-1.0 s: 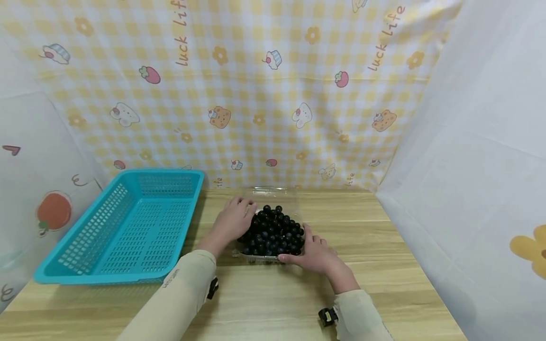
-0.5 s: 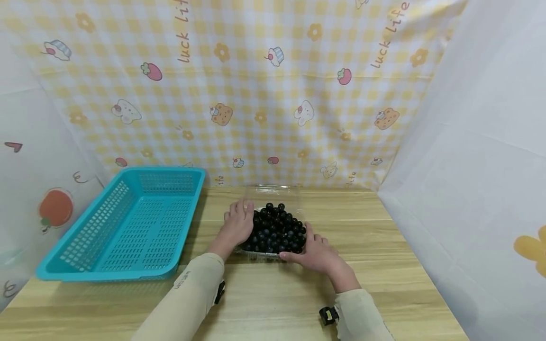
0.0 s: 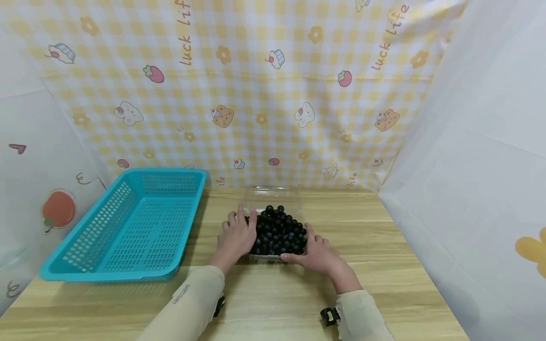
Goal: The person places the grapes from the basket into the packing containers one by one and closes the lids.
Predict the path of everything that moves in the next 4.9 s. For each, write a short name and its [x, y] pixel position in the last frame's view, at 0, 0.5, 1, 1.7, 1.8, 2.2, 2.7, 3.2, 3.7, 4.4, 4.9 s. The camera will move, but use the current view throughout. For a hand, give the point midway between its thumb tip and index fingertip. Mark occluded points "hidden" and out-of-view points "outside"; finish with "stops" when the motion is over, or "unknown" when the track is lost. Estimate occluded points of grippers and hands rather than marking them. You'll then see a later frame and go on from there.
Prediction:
clear plastic clamshell container of grapes: [273, 227] [272, 229] [272, 228] [271, 222] [271, 222] [272, 223] [271, 232] [270, 235] stops
left hand: [244, 207] [243, 207] [237, 197] [226, 188] [227, 188] [226, 174] [226, 198] [230, 223] [231, 242] stops
right hand: [292, 241] [294, 240] [302, 212] [303, 200] [304, 199] [308, 190] [309, 207] [304, 225] [304, 228] [295, 237] [299, 237]

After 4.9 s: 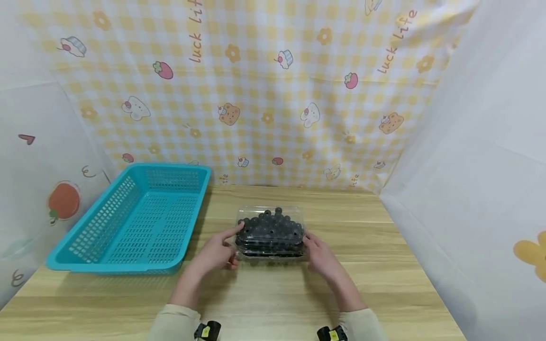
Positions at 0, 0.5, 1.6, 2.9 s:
left hand: [236, 237] [231, 241] [230, 247] [236, 250]

